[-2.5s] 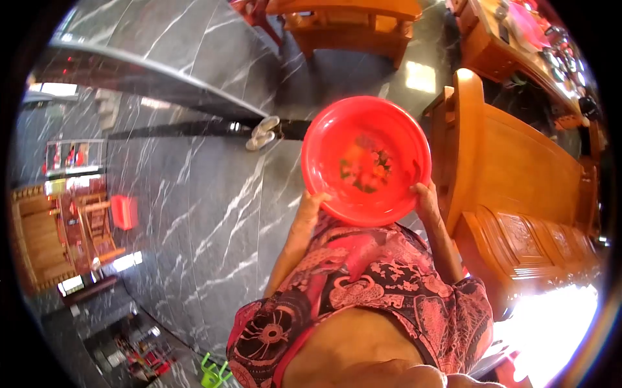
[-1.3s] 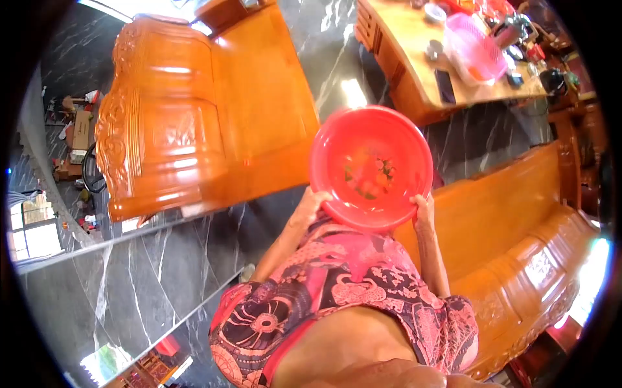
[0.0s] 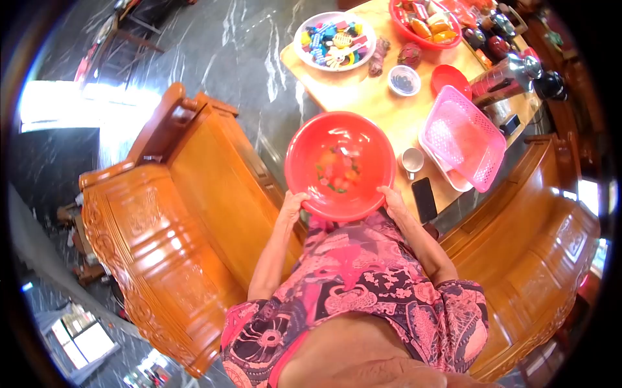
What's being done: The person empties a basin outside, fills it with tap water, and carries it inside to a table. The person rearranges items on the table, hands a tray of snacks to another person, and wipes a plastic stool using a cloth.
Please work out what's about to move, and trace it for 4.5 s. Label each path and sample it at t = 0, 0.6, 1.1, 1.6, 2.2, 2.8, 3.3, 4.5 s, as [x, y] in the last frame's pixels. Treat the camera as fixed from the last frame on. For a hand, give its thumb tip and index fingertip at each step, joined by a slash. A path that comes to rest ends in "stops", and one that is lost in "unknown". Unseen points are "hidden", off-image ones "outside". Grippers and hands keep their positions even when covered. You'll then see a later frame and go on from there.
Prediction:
red basin with floral print: [340, 166] [355, 121] [355, 120] [359, 114] [368, 123] [377, 119] [360, 108] [368, 95]
left hand: [308, 196]/[309, 189] [315, 111]/[319, 109] [315, 108]/[320, 104] [317, 90]/[318, 92] [221, 114]/[224, 115] [208, 143]/[210, 144] [217, 112]/[219, 113] [268, 23]/[271, 26]
right hand: [379, 188]/[377, 179] [367, 155]/[370, 150] [363, 155]/[369, 149] [368, 139]/[370, 138] [345, 146]/[350, 144] [348, 140]/[354, 137] [333, 127]/[339, 126] [309, 81]/[309, 83]

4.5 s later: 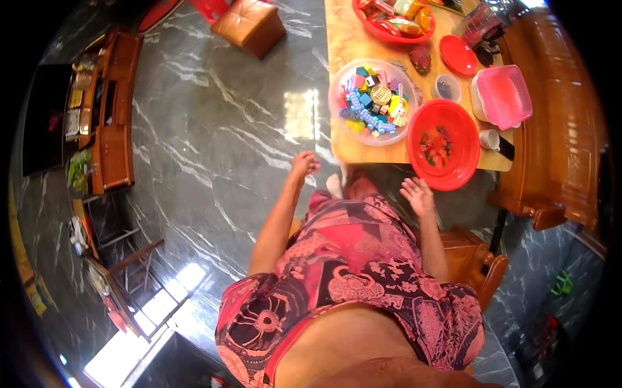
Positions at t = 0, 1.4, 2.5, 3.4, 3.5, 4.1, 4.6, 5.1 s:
translucent bowl of toy blocks: [373, 102] [364, 78] [367, 45] [373, 7] [375, 8] outside stops
red tray of snack packets: [394, 16] [394, 16] [390, 7] outside outside outside outside outside
left hand: [313, 156]/[314, 154] [335, 56]/[334, 58] outside outside outside outside outside outside
right hand: [423, 180]/[415, 177] [361, 103]/[366, 103] [353, 55]/[359, 57] [349, 10]/[353, 11] [350, 11]/[353, 12] outside outside outside

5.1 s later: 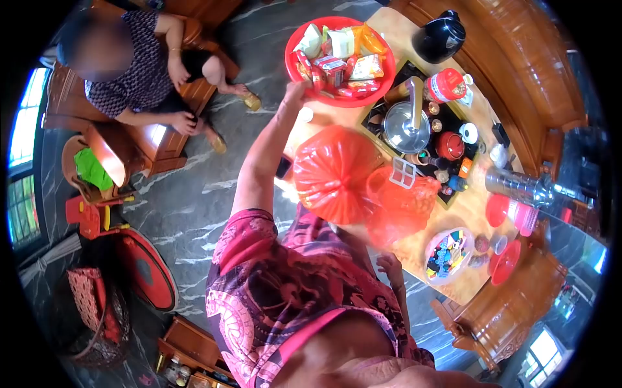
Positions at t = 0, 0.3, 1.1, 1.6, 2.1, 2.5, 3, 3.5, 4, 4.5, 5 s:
translucent bowl of toy blocks: [449, 256] [449, 256] [449, 256] [449, 256] [449, 256] [449, 256] [449, 256] [449, 256] [449, 256] [449, 256] [445, 240]
red tray of snack packets: [339, 62] [342, 66] [248, 28] [213, 6] [199, 3] outside outside stops
left hand: [310, 84]/[311, 80] [311, 87]/[311, 85] [222, 56]/[228, 55] [189, 15]/[194, 16] [188, 8]/[194, 9] [216, 18]/[219, 21] [226, 56]/[229, 58] [329, 209]/[329, 209] [398, 226]/[395, 227] [424, 254]/[421, 254] [425, 248]/[422, 252]
right hand: [380, 260]/[381, 254] [378, 255]/[376, 252] [328, 229]/[326, 223] [251, 158]/[253, 154] [260, 147]/[264, 143] [265, 149]/[270, 149] [305, 200]/[306, 198] [361, 254]/[361, 251] [384, 267]/[382, 267] [412, 282]/[414, 279] [439, 290]/[439, 289]

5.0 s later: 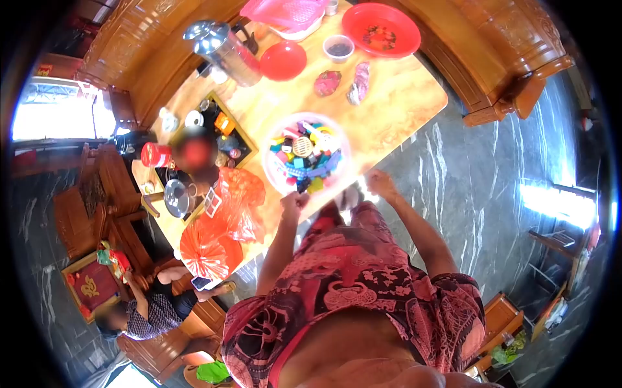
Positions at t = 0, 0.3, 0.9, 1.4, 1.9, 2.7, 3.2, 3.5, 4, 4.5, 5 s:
translucent bowl of toy blocks: [306, 155] [293, 153] [293, 164] [290, 150] stops
dragon fruit: [328, 83] [328, 83] [328, 83] [328, 83] [333, 79] [274, 98] [261, 116] stops
rolled purple patterned cloth: [359, 83] [359, 83] [359, 83] [369, 72] [367, 79] [360, 82] [344, 107] [335, 113] stops
small plastic tub with dark contents: [338, 48] [338, 48] [338, 48] [338, 48] [338, 48] [338, 48] [338, 48] [345, 42] [312, 79] [268, 98] [268, 95]
left hand: [298, 192]/[297, 199] [267, 182]/[273, 188] [280, 162]/[271, 161] [379, 83]/[362, 76] [358, 82]/[351, 69] [283, 95]/[268, 96] [313, 69]/[292, 55] [358, 52]/[340, 25] [330, 81]/[301, 63] [285, 92]/[252, 89] [284, 92]/[251, 89]
right hand: [370, 179]/[369, 178] [390, 186]/[389, 184] [443, 163]/[440, 161] [457, 173]/[455, 171] [448, 152]/[445, 153] [353, 88]/[367, 87] [343, 116]/[347, 101] [369, 127]/[366, 115] [408, 113]/[407, 108] [411, 51]/[411, 52] [394, 57]/[396, 55]

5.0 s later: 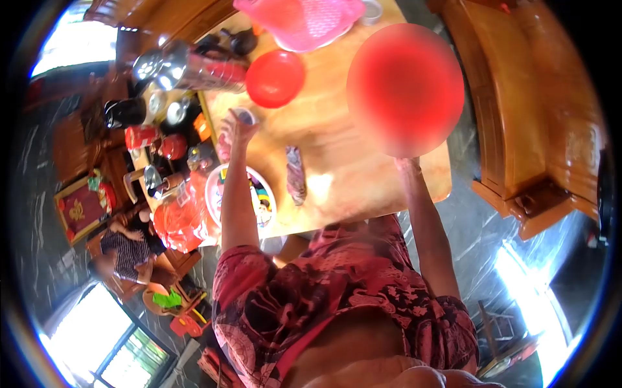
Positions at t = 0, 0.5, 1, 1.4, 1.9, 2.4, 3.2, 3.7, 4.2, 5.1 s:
left hand: [258, 124]/[225, 111] [261, 121]/[228, 102] [352, 193]/[349, 181] [466, 235]/[466, 230] [519, 242]/[519, 240] [553, 257]/[553, 256] [575, 234]/[575, 232] [588, 220]/[588, 219] [593, 211]/[593, 210] [593, 186]/[591, 187]
right hand: [401, 132]/[408, 126] [383, 164]/[387, 170] [416, 228]/[413, 231] [461, 264]/[458, 266] [502, 274]/[501, 272] [509, 287]/[508, 285] [557, 261]/[556, 261] [576, 237]/[575, 236] [590, 209]/[589, 208] [589, 122]/[588, 123]

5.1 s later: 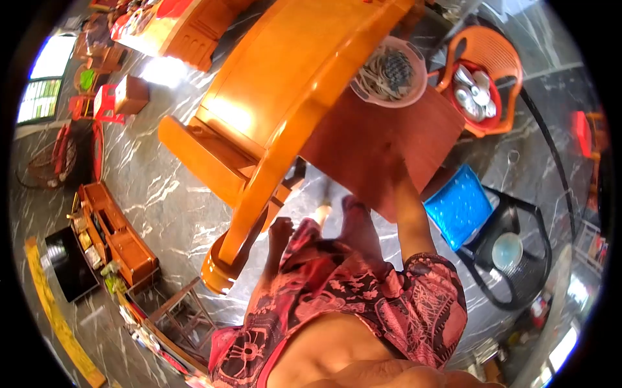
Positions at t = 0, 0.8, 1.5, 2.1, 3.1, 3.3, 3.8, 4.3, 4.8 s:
pale pink basin with cloths: [388, 73] [409, 97] [350, 219] [274, 299] [159, 250] [139, 221] [120, 165] [117, 111] [126, 54]
left hand: [289, 220]/[290, 221] [303, 261]/[300, 258] [297, 253]/[299, 252] [263, 306]/[266, 306] [157, 260]/[161, 261] [135, 231]/[139, 231] [116, 176]/[120, 178] [112, 123]/[115, 125] [119, 63]/[121, 66]
right hand: [388, 134]/[386, 136] [394, 120]/[389, 114] [378, 239]/[376, 226] [302, 286]/[298, 283] [170, 240]/[171, 235] [151, 215]/[152, 211] [131, 157]/[133, 155] [127, 105]/[129, 103] [137, 48]/[140, 45]

